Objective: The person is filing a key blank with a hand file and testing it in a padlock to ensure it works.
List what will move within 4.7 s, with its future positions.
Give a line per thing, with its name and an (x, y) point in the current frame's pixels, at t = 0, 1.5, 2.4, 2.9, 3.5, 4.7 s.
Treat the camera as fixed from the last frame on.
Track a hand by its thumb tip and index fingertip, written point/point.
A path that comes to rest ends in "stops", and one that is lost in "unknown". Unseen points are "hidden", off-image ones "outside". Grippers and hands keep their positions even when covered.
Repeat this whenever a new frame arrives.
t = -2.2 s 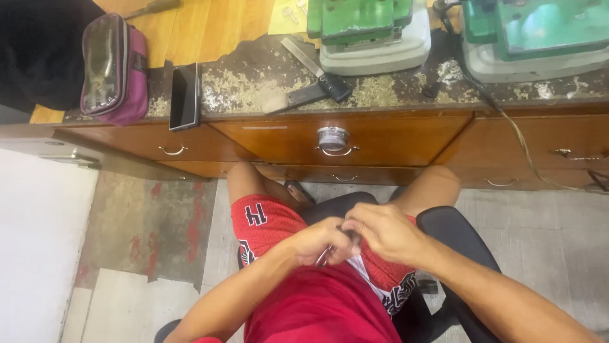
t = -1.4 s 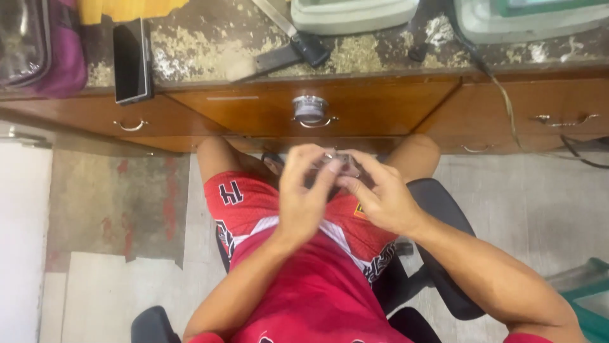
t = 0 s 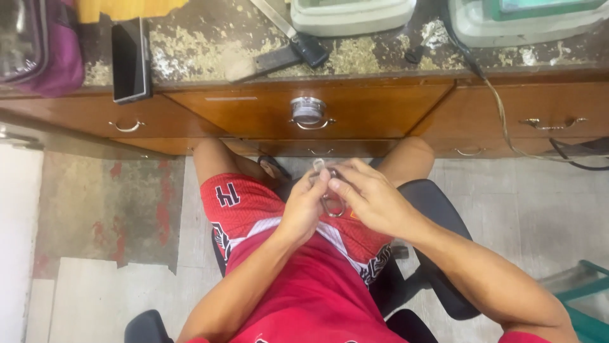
silver padlock: (330, 189) (311, 225) (317, 216) (322, 204) (325, 204) (310, 216)
small metal key blank: (320, 167) hidden hidden (326, 198) (326, 200) (314, 212)
left hand: (327, 169)/(337, 166) (334, 250)/(311, 234) (310, 206)/(310, 209) (327, 208)/(330, 190) (331, 210)/(332, 196) (312, 238)/(316, 241)
right hand: (330, 182)/(325, 169) (318, 228)/(340, 231) (323, 206)/(348, 223) (328, 202)/(326, 196) (334, 199)/(339, 201) (319, 214)/(320, 213)

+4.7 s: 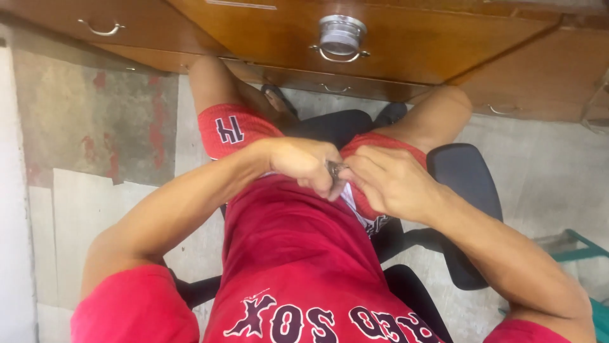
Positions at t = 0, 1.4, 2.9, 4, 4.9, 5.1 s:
silver padlock: (331, 171) (358, 164) (357, 147) (350, 141) (337, 145) (335, 138)
small metal key blank: (340, 169) hidden (381, 147) (368, 142) (354, 148) (351, 142)
left hand: (331, 196)/(334, 198) (381, 178)/(381, 173) (362, 153)/(357, 144) (350, 147)/(346, 131) (331, 156)/(330, 138) (336, 147)/(331, 132)
right hand: (346, 172)/(346, 171) (376, 150)/(363, 148) (380, 156)/(375, 144) (366, 130)/(368, 161) (352, 136)/(360, 162) (355, 133)/(358, 150)

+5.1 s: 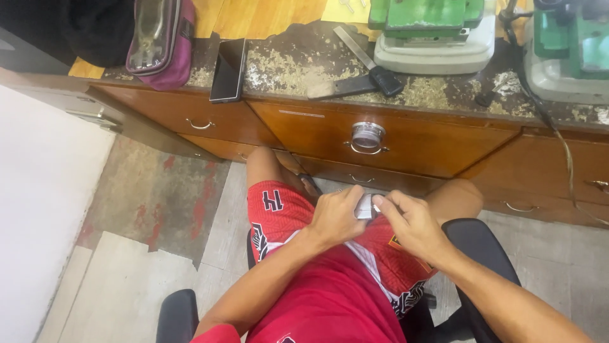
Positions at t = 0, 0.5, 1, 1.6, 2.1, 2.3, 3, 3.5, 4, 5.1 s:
silver padlock: (364, 207) (369, 218) (377, 233) (359, 223) (355, 222) (325, 207) (350, 220) (358, 233) (365, 215) (380, 234)
small metal key blank: (377, 207) (384, 220) (390, 238) (371, 224) (382, 226) (397, 224) (365, 233) (370, 235) (369, 226) (390, 236)
left hand: (365, 214)/(361, 201) (396, 233)/(380, 210) (393, 249)/(387, 224) (355, 229)/(359, 226) (352, 219)/(358, 220) (328, 207)/(329, 209) (358, 207)/(369, 206) (357, 226)/(366, 212) (362, 211)/(363, 198) (396, 250)/(389, 229)
right hand: (380, 200)/(383, 215) (378, 228)/(380, 206) (380, 245)/(384, 230) (380, 228)/(374, 223) (392, 236)/(387, 232) (408, 228)/(410, 221) (385, 247)/(376, 238) (382, 242)/(378, 230) (378, 217)/(386, 247) (394, 238)/(397, 236)

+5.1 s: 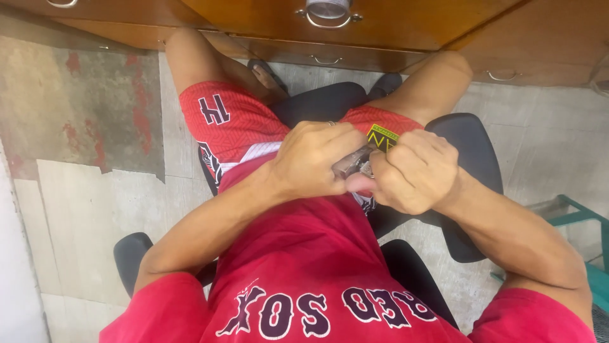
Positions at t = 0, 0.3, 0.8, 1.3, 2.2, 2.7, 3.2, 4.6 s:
silver padlock: (351, 163) (351, 154) (347, 149) (339, 156) (342, 142) (337, 135) (333, 149) (336, 146)
small metal key blank: (365, 168) (372, 160) (370, 143) (354, 156) (362, 142) (358, 133) (350, 145) (351, 143)
left hand: (374, 188)/(364, 152) (380, 176)/(368, 141) (354, 164)/(357, 142) (350, 168)/(357, 159) (343, 128)/(339, 117) (337, 128)/(342, 120) (344, 161)/(346, 153) (345, 157)/(347, 150)
right hand: (371, 172)/(374, 163) (358, 176)/(379, 141) (367, 145)/(373, 146) (362, 161)/(359, 155) (368, 131)/(371, 167) (360, 133)/(358, 138) (355, 149)/(351, 144) (355, 143)/(358, 141)

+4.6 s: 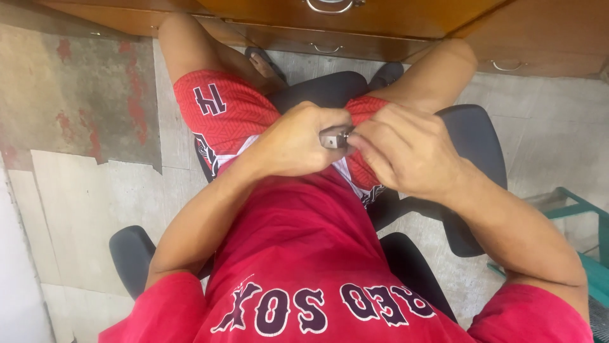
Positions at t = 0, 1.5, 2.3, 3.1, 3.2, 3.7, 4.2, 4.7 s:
silver padlock: (334, 138) (336, 137) (311, 115) (321, 136) stops
small metal key blank: (349, 135) (356, 138) (482, 149) (390, 128) stops
left hand: (344, 149)/(346, 142) (351, 154)/(356, 147) (321, 126)/(318, 121) (365, 133)/(366, 119) (366, 133)/(366, 122) stops
right hand: (354, 135)/(357, 132) (361, 143)/(358, 139) (527, 147)/(518, 154) (396, 145)/(410, 117) (397, 144)/(410, 114) (404, 146)/(406, 114) stops

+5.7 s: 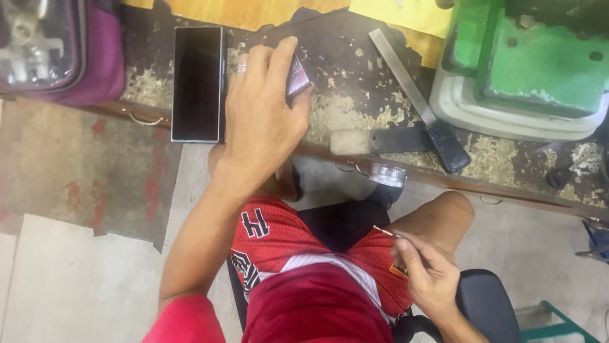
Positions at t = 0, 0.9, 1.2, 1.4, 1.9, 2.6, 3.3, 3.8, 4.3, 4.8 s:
silver padlock: (294, 80) (311, 83) stops
small metal key blank: (388, 232) (408, 201) (414, 204) (418, 209) (420, 220) (416, 220) (419, 225) (410, 229) (410, 230) (415, 231)
left hand: (304, 92)/(293, 43) (409, 210)/(422, 206) (405, 209)/(414, 206) (406, 213)/(415, 205) (410, 221)/(423, 214) (403, 217)/(421, 215) (415, 227)/(425, 220) (421, 231)/(429, 225) (420, 236)/(422, 229) (413, 238)/(419, 226)
right hand: (401, 242)/(397, 233) (406, 228)/(414, 212) (420, 227)/(428, 204) (429, 223)/(433, 203) (430, 221)/(426, 214) (426, 225)/(426, 214) (429, 227)/(427, 218) (425, 235)/(424, 226) stops

